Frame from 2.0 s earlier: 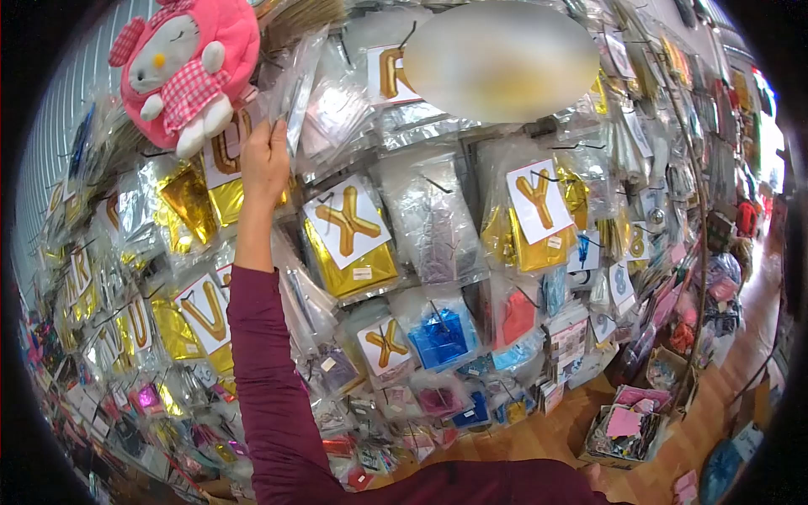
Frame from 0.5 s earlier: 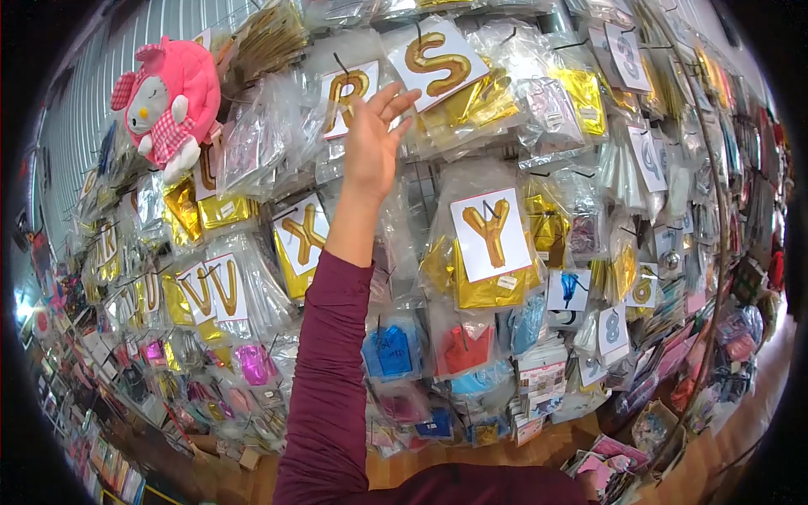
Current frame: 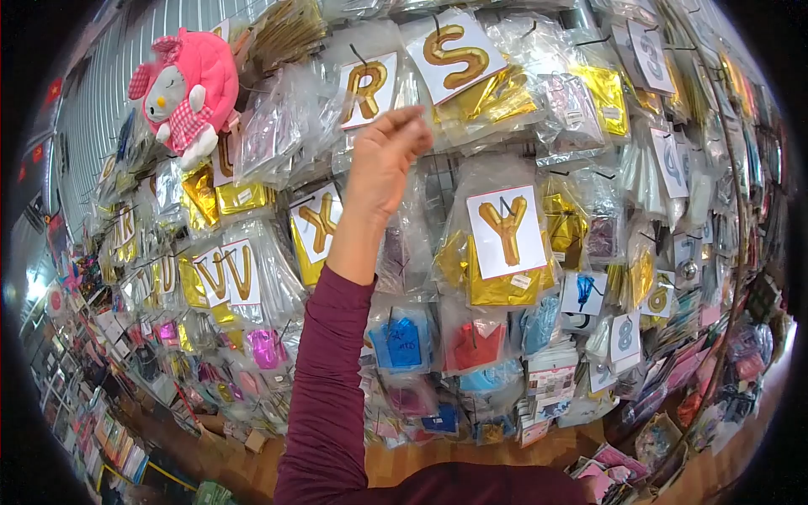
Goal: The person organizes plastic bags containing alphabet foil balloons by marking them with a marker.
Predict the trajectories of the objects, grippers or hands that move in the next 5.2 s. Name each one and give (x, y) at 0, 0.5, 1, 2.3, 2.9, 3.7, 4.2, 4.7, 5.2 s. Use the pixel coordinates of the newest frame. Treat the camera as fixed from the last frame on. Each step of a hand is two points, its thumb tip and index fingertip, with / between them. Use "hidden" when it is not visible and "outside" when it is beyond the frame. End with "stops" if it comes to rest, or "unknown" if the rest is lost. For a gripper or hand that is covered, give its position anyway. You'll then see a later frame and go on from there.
bundle of clear plastic foil-balloon bags on a metal hook: (280, 129) (280, 129) (280, 129) (280, 129) (280, 129) (308, 119) (310, 114) (252, 229) (281, 407)
dark grey cloth: hidden (565, 449) (543, 398) hidden hidden (519, 482) (528, 491) (544, 461) (497, 442)
left hand: (412, 122)/(421, 114) (526, 327)/(522, 331) (529, 388)/(541, 377) (410, 369)/(423, 351) (231, 131)/(235, 124) (272, 74)/(281, 92) (262, 74)/(276, 89) (166, 176)/(193, 191) (199, 388)/(220, 390)
right hand: (575, 468)/(573, 471) (585, 433)/(579, 433) (538, 399)/(543, 380) (556, 394)/(553, 389) (528, 409)/(528, 408) (544, 479)/(548, 477) (552, 488)/(552, 488) (567, 438)/(570, 434) (500, 420)/(499, 421)

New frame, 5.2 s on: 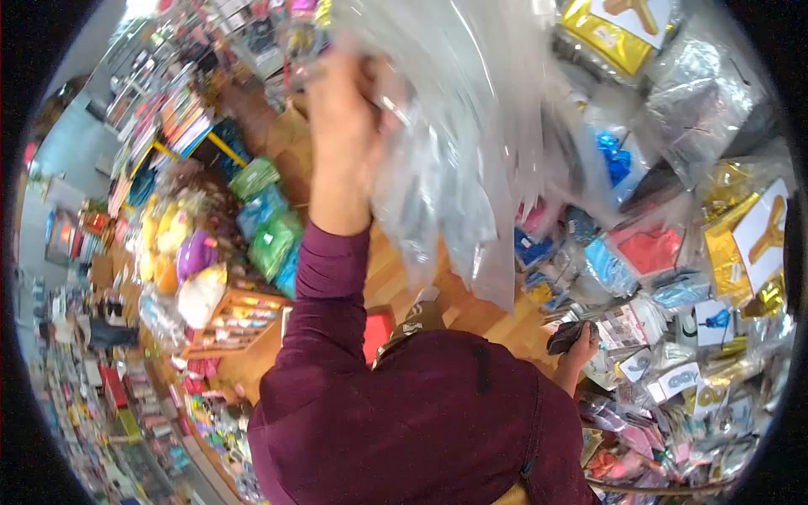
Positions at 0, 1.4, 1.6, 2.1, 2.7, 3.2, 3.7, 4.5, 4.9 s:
bundle of clear plastic foil-balloon bags on a metal hook: (467, 139) (463, 254) (472, 278) (467, 284) (455, 270) (467, 252) (496, 271) (522, 281) (500, 307)
dark grey cloth: (566, 336) (502, 266) (513, 281) (524, 264) (514, 256) (504, 249) (497, 241) (498, 237) (537, 319)
left hand: (341, 39)/(382, 59) (457, 240)/(446, 253) (466, 268)/(466, 253) (470, 275)/(530, 229) (476, 241)/(492, 228) (467, 198)/(474, 208) (464, 214)/(486, 224) (477, 245)/(501, 240) (489, 271)/(509, 279)
right hand: (588, 323)/(586, 322) (485, 259)/(497, 250) (498, 273)/(507, 266) (499, 262)/(506, 248) (512, 256)/(507, 242) (512, 244)/(527, 235) (471, 257)/(485, 228) (464, 262)/(479, 234) (535, 333)/(554, 317)

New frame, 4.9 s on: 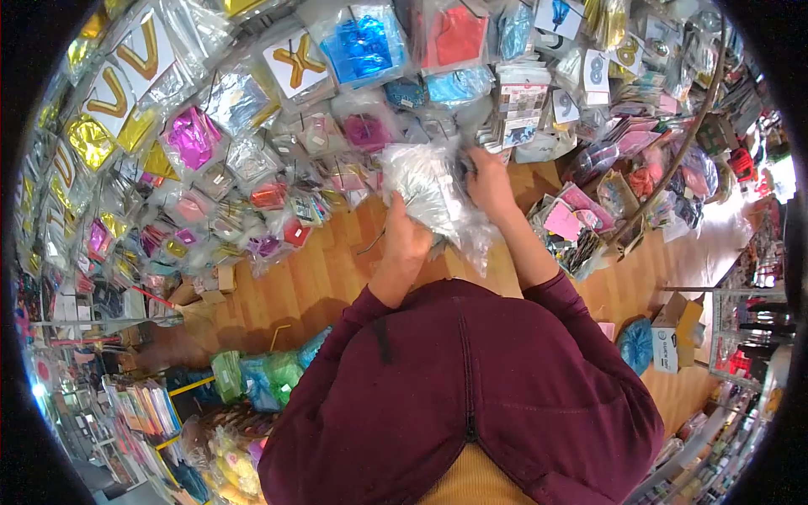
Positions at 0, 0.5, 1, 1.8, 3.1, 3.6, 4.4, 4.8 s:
bundle of clear plastic foil-balloon bags on a metal hook: (437, 196) (469, 193) (472, 209) (454, 184) (437, 198) (423, 200) (430, 193) (442, 191)
dark grey cloth: (465, 167) (531, 220) (494, 188) (451, 211) (506, 225) (446, 222) (490, 197) (463, 170)
left hand: (395, 188)/(414, 175) (411, 177)/(430, 169) (449, 176)/(468, 162) (412, 173)/(437, 168) (404, 210)/(414, 194) (422, 207)/(436, 191) (400, 193)/(422, 176) (415, 192)/(434, 177)
right hand: (477, 174)/(470, 150) (523, 211)/(525, 208) (503, 173)/(495, 156) (471, 235)/(457, 211) (503, 209)/(504, 207) (435, 209)/(423, 195) (508, 178)/(501, 168) (466, 196)/(454, 177)

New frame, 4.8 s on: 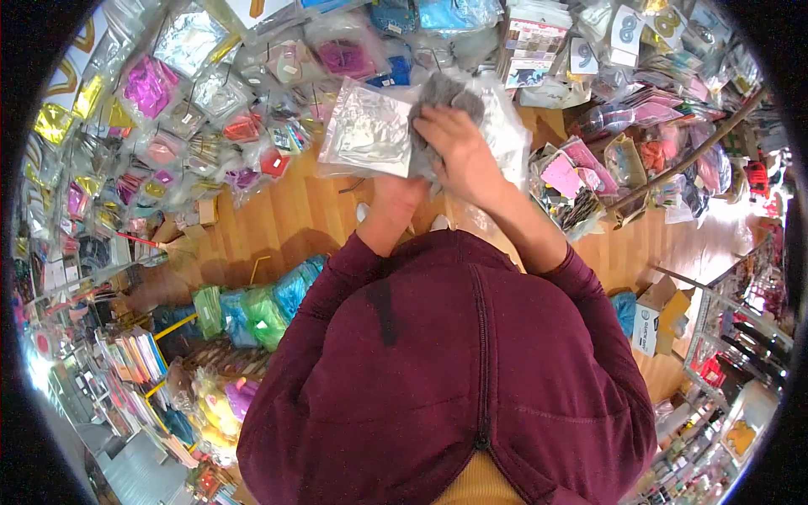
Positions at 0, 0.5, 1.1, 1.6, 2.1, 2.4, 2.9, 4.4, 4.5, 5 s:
bundle of clear plastic foil-balloon bags on a metal hook: (417, 133) (404, 140) (325, 151) (389, 160) (388, 136) (441, 135) (421, 156) (454, 152) (444, 151) (421, 145)
dark grey cloth: (442, 111) (501, 123) (478, 50) outside (468, 30) (433, 97) (487, 123) (548, 171) (548, 169) (485, 168)
left hand: (383, 132)/(409, 115) (363, 133)/(385, 117) (447, 124)/(461, 119) (326, 146)/(342, 129) (350, 137)/(368, 119) (379, 142)/(405, 119) (384, 149)/(408, 132) (431, 155)/(459, 144) (442, 135)/(469, 124) (411, 139)/(438, 122)
right hand: (443, 143)/(429, 119) (508, 121)/(506, 104) (138, 13)/outside unknown

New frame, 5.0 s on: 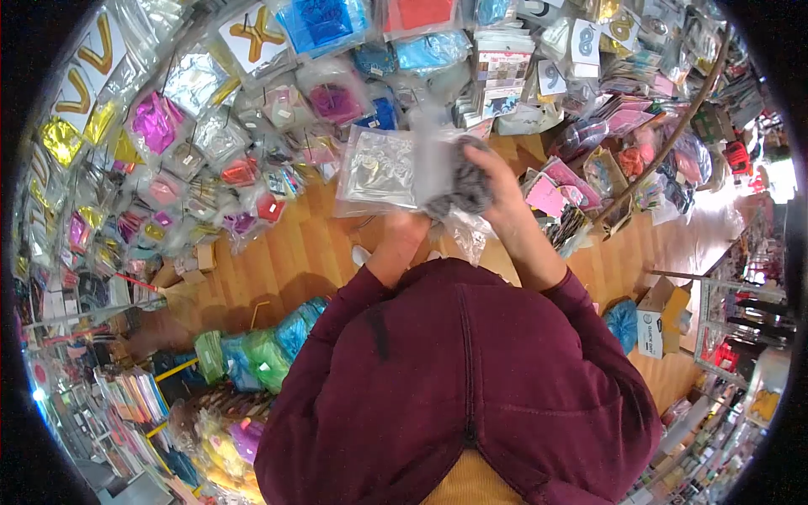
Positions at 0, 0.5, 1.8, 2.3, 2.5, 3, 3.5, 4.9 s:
bundle of clear plastic foil-balloon bags on a metal hook: (407, 170) (433, 182) (380, 179) (373, 179) (377, 178) (384, 191) (371, 171) (385, 164)
dark grey cloth: (465, 183) (389, 187) (392, 165) (482, 181) (473, 184) (487, 184) (475, 201) (338, 165)
left hand: (398, 167)/(420, 150) (401, 196)/(418, 181) (355, 188)/(368, 166) (333, 187)/(345, 165) (339, 188)/(355, 165) (362, 200)/(366, 180) (335, 173)/(356, 156) (351, 171)/(374, 164)
right hand: (469, 149)/(447, 144) (389, 223)/(378, 197) (407, 197)/(387, 177) (488, 157)/(481, 162) (455, 161)/(457, 162) (470, 166)/(473, 162) (460, 167)/(458, 168) (332, 201)/(327, 168)

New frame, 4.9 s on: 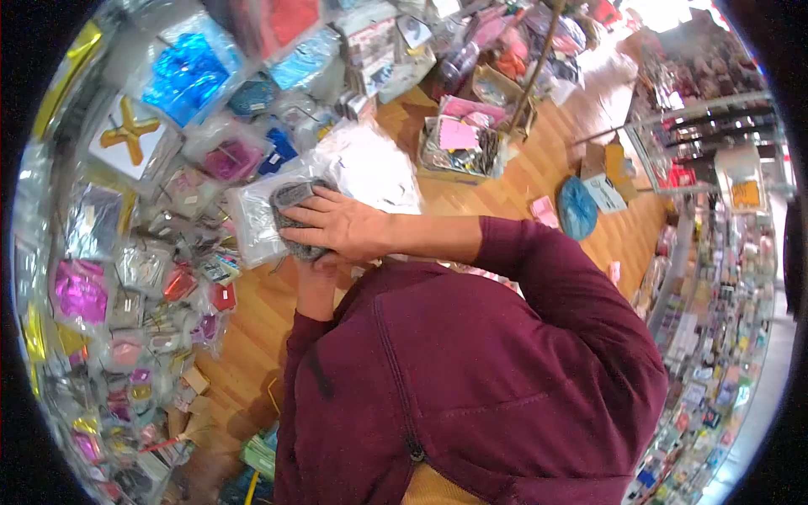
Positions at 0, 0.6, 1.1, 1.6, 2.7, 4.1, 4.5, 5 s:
bundle of clear plastic foil-balloon bags on a metal hook: (331, 189) (380, 184) (345, 203) (319, 203) (295, 224) (324, 231) (336, 233) (315, 241)
dark grey cloth: (298, 217) (283, 171) (271, 127) (359, 170) (404, 155) (263, 245) (313, 164) (318, 204)
left hand: (302, 215)/(318, 195) (331, 216)/(345, 204) (301, 202)/(319, 185) (288, 209)/(307, 184) (257, 254)/(267, 224) (288, 237)/(294, 218) (336, 236)/(342, 227) (320, 225)/(310, 220)
right hand: (314, 255)/(289, 226) (297, 227)/(304, 213) (268, 147)/(268, 135) (365, 200)/(356, 177) (400, 130)/(395, 135) (283, 275)/(255, 258) (305, 167)/(311, 158) (310, 222)/(306, 191)

